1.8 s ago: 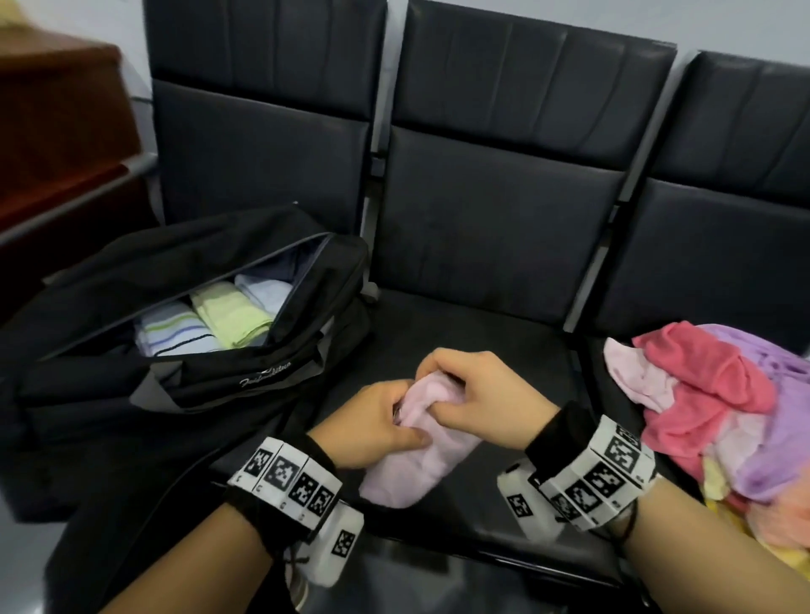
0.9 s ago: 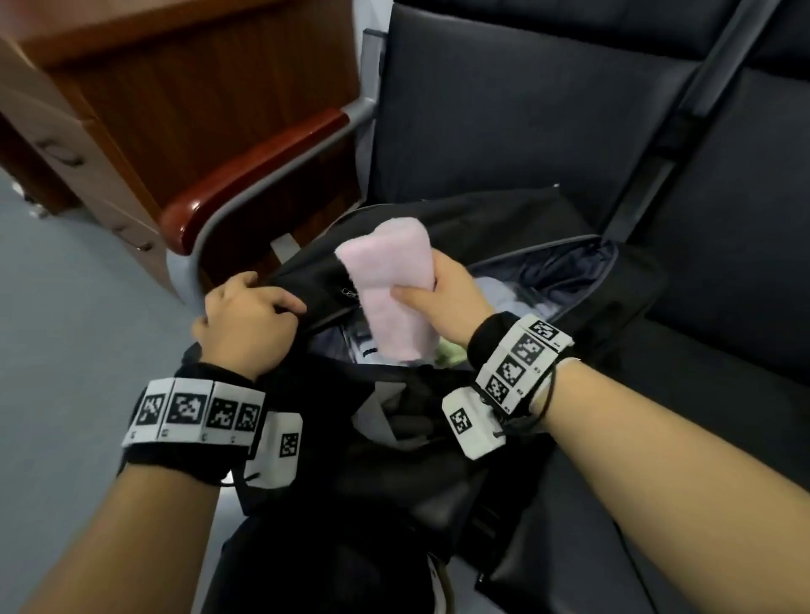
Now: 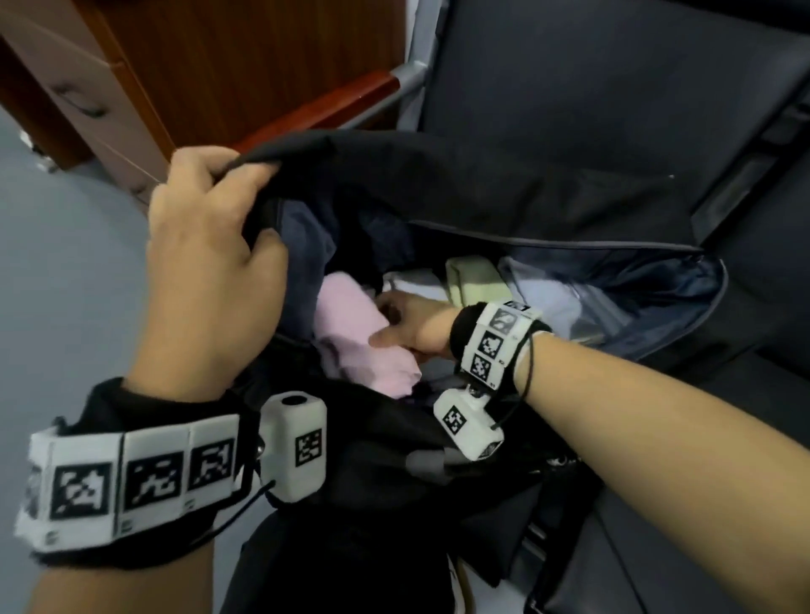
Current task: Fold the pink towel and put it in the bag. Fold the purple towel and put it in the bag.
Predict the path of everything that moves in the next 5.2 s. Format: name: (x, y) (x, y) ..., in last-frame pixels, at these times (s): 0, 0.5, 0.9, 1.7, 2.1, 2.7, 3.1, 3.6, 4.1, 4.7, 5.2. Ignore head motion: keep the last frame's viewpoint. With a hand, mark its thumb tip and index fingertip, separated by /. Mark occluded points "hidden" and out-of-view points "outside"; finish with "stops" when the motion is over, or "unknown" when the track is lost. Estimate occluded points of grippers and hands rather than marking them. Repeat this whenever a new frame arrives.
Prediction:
light pink towel: (361, 337) (348, 324) (391, 327) stops
black duffel bag: (462, 342) (454, 333) (506, 369) hidden hidden (720, 604) stops
left hand: (259, 232)/(274, 164) (285, 230)/(296, 172) (325, 274)/(327, 199) outside outside unknown
right hand: (375, 344)/(372, 319) (361, 386)/(332, 366) (437, 347)/(420, 293) outside outside unknown

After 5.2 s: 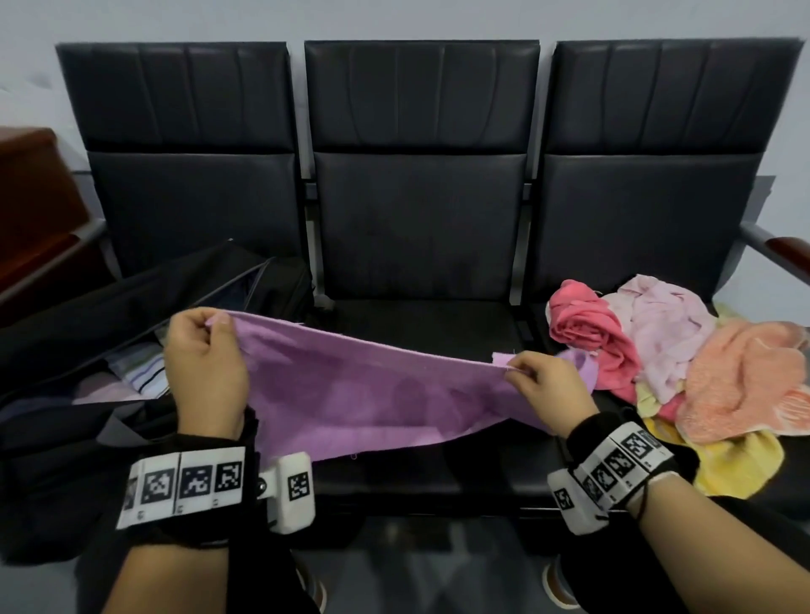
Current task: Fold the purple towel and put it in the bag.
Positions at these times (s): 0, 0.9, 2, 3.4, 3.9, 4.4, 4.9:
purple towel: (380, 395) (445, 411) (463, 415) (401, 410) (383, 376) (416, 363) (423, 368)
left hand: (220, 316)/(225, 313) (421, 361)/(425, 368) (427, 326)/(446, 325) (354, 318)/(369, 309) (274, 290)/(285, 278) (249, 271)/(257, 257) (247, 249)/(256, 235)
right hand: (508, 375)/(507, 381) (468, 391)/(471, 394) (503, 368)/(493, 360) (486, 446)/(504, 439) (529, 337)/(529, 338) (552, 293)/(555, 293) (587, 250)/(590, 252)

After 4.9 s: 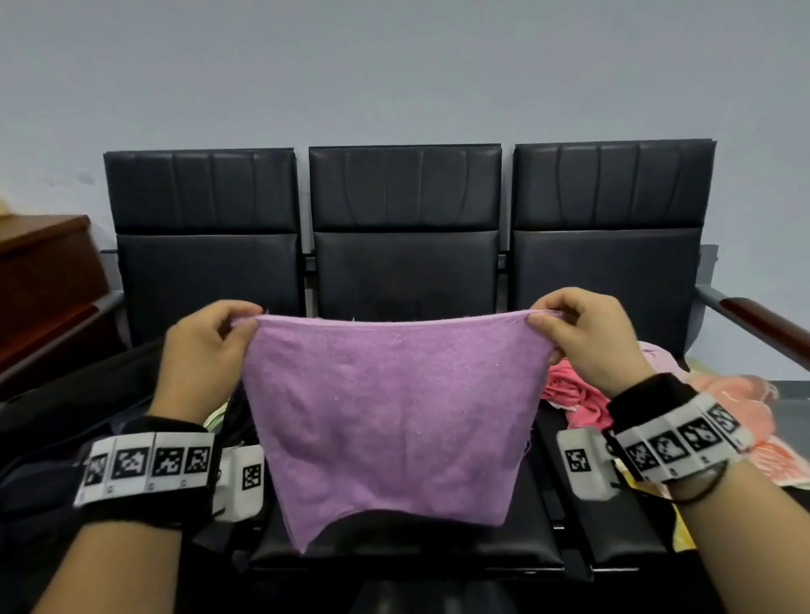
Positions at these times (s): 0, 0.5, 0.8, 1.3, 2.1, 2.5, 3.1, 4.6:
purple towel: (395, 418) (399, 328) (395, 396) (405, 503) (407, 499) (411, 497) (403, 490) (386, 483)
left hand: (252, 320)/(260, 308) (263, 276)/(276, 269) (274, 383)/(288, 377) (290, 477)/(300, 472) (315, 475)/(313, 460) (311, 495)/(323, 494) (351, 475)/(360, 472) (375, 548)/(385, 507)
right hand: (532, 316)/(532, 318) (524, 273)/(522, 271) (511, 405)/(511, 406) (510, 457)/(511, 461) (493, 463)/(500, 460) (498, 489)/(502, 492) (453, 457)/(446, 449) (430, 525)/(407, 514)

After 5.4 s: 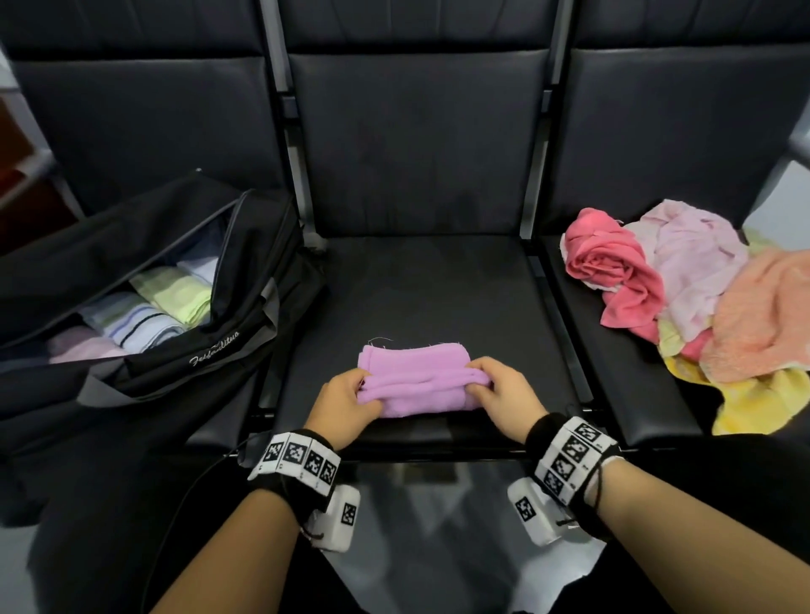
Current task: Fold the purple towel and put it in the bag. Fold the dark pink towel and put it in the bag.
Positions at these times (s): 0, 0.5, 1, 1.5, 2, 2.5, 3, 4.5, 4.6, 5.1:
purple towel: (418, 381) (432, 383) (430, 388) (434, 387) (385, 372) (207, 312) (15, 276) (7, 416) (10, 412) outside
black duffel bag: (158, 332) (158, 332) (158, 332) (158, 332) (158, 332) (158, 332) (187, 344) (143, 326) (146, 325) (152, 327)
left hand: (378, 407)/(376, 400) (386, 371)/(382, 376) (384, 371)/(373, 377) (416, 390)/(410, 330) (402, 362)/(400, 339) (210, 304)/(203, 283) outside outside outside outside
right hand: (472, 386)/(464, 379) (475, 366)/(477, 358) (466, 376)/(469, 370) (449, 368)/(452, 355) (400, 332)/(402, 286) (231, 314)/(229, 285) (67, 285)/(51, 269) (21, 411)/outside (30, 409)/(0, 391) (44, 318)/(19, 300)

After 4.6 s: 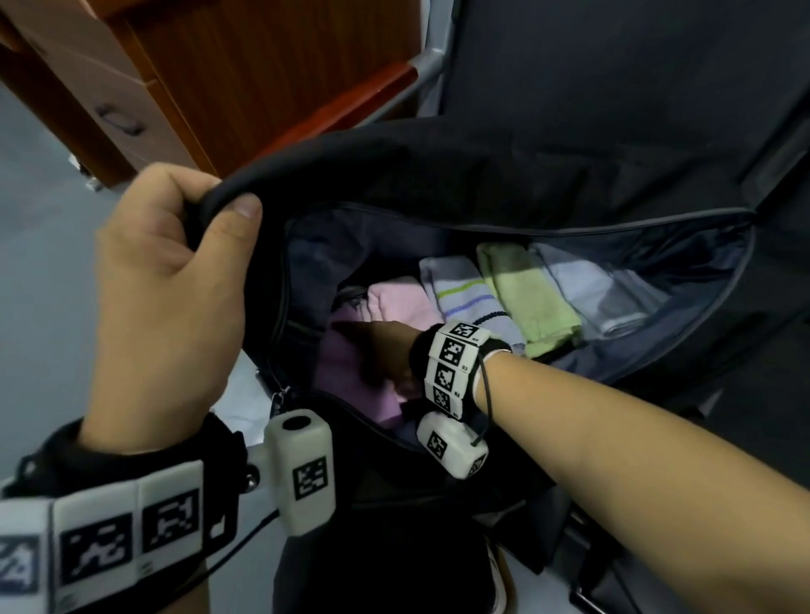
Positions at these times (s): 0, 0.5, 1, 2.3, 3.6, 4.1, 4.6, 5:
purple towel: (352, 370) (365, 360) hidden hidden hidden hidden hidden hidden
black duffel bag: (487, 323) (461, 307) (398, 271) stops
left hand: (243, 186)/(243, 196) (373, 254)/(353, 191) outside outside outside outside unknown
right hand: (362, 369)/(340, 327) (484, 334)/(456, 287) outside unknown

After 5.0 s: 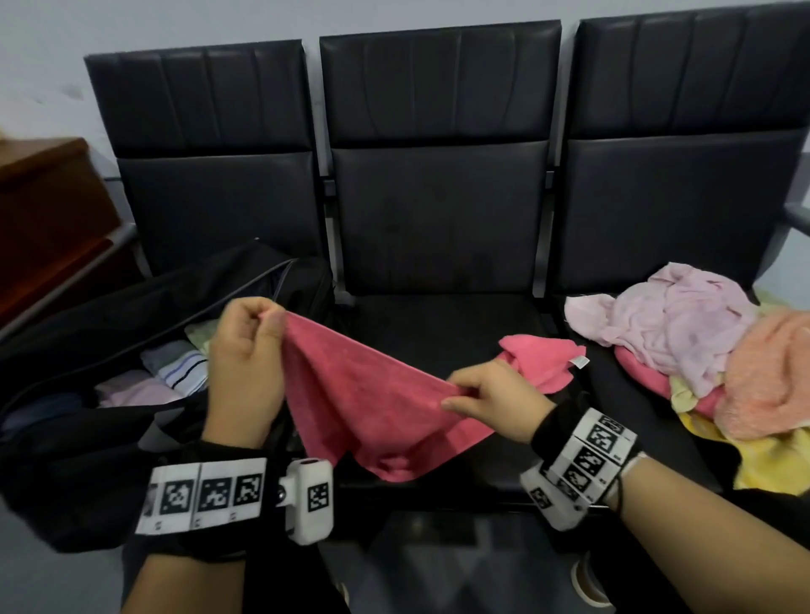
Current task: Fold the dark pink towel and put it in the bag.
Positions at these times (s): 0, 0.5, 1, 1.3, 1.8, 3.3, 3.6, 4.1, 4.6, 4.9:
dark pink towel: (382, 405) (407, 391) (460, 421) (450, 410) (414, 375) (457, 444) (455, 445) (428, 406) (404, 364) (428, 352)
left hand: (280, 311)/(285, 314) (286, 329)/(299, 322) (449, 366)/(455, 358) (397, 326)/(403, 327) (295, 275)/(302, 275) (448, 375)/(468, 363) (450, 379)/(466, 369) (369, 323)/(390, 310) (284, 285)/(300, 264) (254, 278)/(270, 255)
right hand: (437, 403)/(452, 406) (491, 316)/(493, 327) (447, 356)/(444, 360) (475, 382)/(480, 386) (544, 351)/(538, 357) (446, 374)/(460, 376) (446, 370)/(451, 379) (509, 436)/(527, 433) (555, 335)/(552, 335) (562, 287)/(561, 281)

